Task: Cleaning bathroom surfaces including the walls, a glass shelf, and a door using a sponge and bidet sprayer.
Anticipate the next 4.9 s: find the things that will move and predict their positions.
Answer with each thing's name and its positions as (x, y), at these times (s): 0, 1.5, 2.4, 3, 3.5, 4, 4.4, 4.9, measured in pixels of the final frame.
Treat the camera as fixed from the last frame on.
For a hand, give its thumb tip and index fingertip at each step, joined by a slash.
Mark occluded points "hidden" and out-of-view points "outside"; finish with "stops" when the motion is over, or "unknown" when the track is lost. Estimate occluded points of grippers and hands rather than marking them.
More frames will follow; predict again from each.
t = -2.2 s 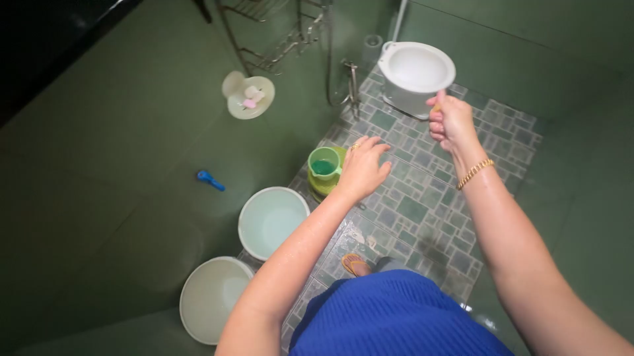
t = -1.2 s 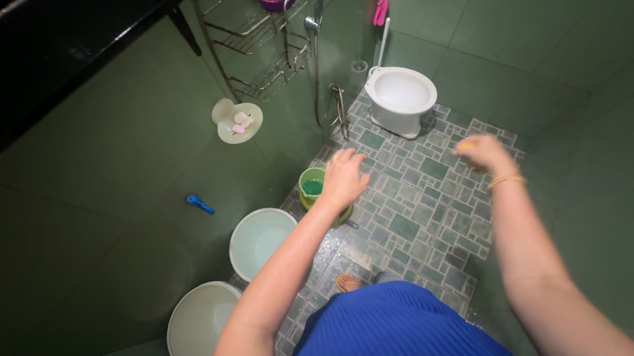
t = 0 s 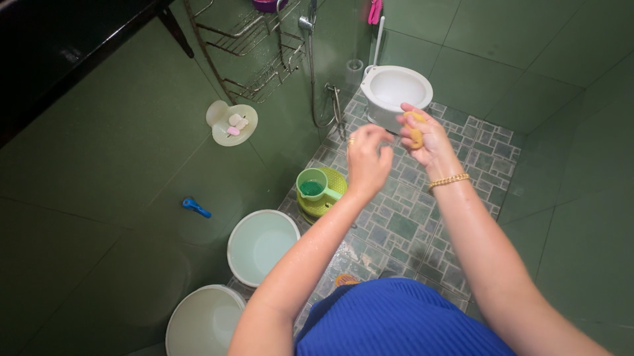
yellow sponge: (416, 131) (418, 63) outside outside hidden outside outside outside
left hand: (389, 150)/(390, 140) (347, 159)/(327, 127) outside outside outside outside outside outside
right hand: (410, 114)/(404, 106) (401, 86)/(399, 79) outside outside unknown

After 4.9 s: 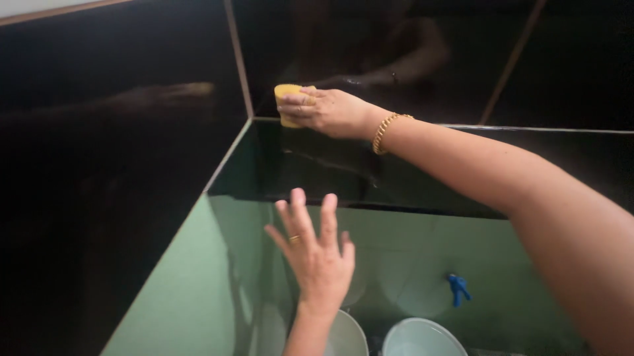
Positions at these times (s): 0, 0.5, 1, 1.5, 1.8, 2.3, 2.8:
yellow sponge: (288, 104) (575, 104) (494, 23) outside outside (578, 103) outside
left hand: (346, 236)/(332, 196) (346, 235)/(328, 202) (333, 241)/(311, 205) (326, 234)/(295, 205) (331, 235)/(297, 205) (322, 233)/(297, 207) (320, 236)/(292, 216)
right hand: (316, 120)/(287, 116) (590, 135)/(564, 126) (492, 50)/(488, 30) outside (625, 69)/outside (559, 125)/(563, 109) outside

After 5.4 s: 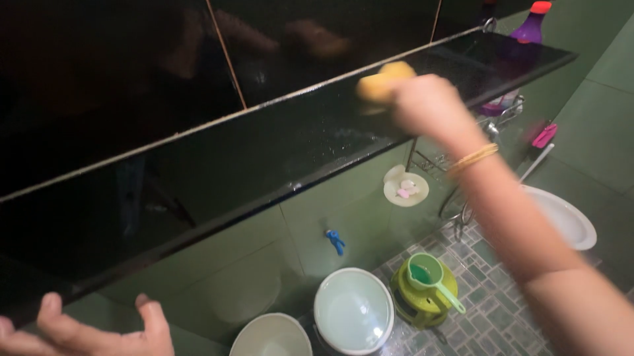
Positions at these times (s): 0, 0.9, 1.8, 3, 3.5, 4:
yellow sponge: (385, 83) (495, 61) (465, 31) (491, 37) (500, 92) (514, 175)
left hand: (132, 310)/(66, 313) (300, 200)/(264, 166) (327, 206)/(287, 183) (326, 333)/(292, 320) (389, 301)/(361, 294) (529, 197)/(491, 175)
right hand: (404, 106)/(394, 98) (511, 75)/(505, 71) (480, 42)/(466, 34) (509, 49)/(502, 39) unknown

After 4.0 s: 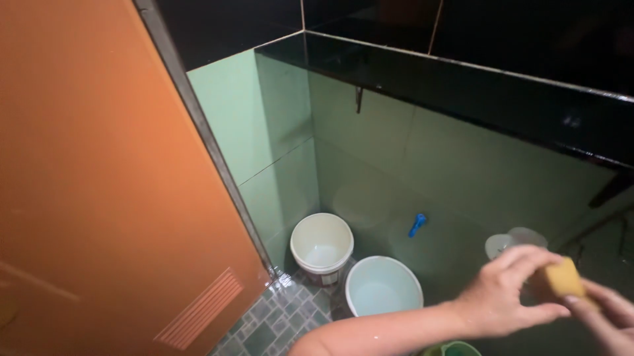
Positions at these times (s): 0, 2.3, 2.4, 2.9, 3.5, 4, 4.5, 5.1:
yellow sponge: (565, 281) outside (479, 350) (322, 206) outside outside outside (168, 0)
left hand: (552, 312)/(541, 260) (489, 346)/(503, 333) (467, 321)/(471, 295) (317, 213)/(311, 205) (221, 199)/(212, 182) (218, 214)/(207, 200) (218, 206)/(208, 190) (225, 213)/(216, 196)

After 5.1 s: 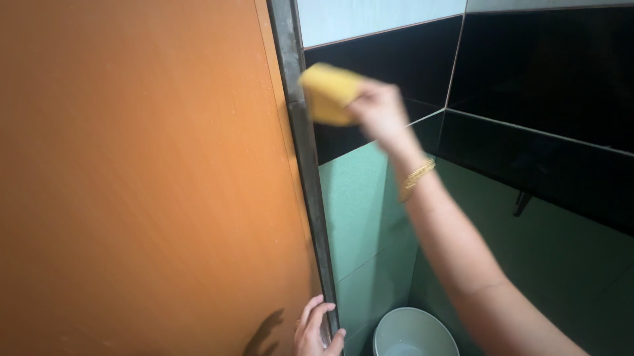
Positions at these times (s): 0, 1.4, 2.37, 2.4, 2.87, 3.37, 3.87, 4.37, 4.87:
yellow sponge: (331, 94) (346, 106) (414, 99) (407, 102) (335, 158) (344, 156) (353, 154) (369, 135) (358, 105)
left hand: (340, 332)/(331, 307) (335, 355)/(324, 325) (333, 353)/(320, 328) (334, 353)/(322, 328) (352, 334)/(340, 306) (346, 262)/(335, 230) (324, 269)/(312, 240) (308, 279)/(295, 253) (247, 334)/(224, 308)
right hand: (348, 103)/(340, 90) (361, 114)/(357, 107) (417, 102)/(415, 102) (416, 99)/(410, 103) (343, 173)/(339, 150) (339, 83)/(331, 81) (366, 154)/(356, 140) (377, 142)/(367, 138) (381, 111)/(362, 98)

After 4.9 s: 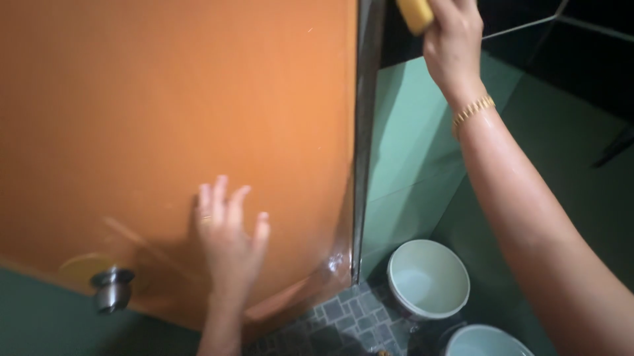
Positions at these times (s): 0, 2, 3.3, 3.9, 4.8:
yellow sponge: (414, 13) (351, 144) hidden outside (39, 155)
orange door with metal knob: (188, 143) (221, 182) (171, 242) (148, 252) (165, 258)
left hand: (261, 218)/(245, 193) (116, 312)/(95, 313) (143, 302)/(116, 307) (147, 300)/(117, 303) (148, 310)/(118, 311)
right hand: (440, 25)/(421, 3) (347, 153)/(347, 142) outside outside (114, 177)/(72, 178)

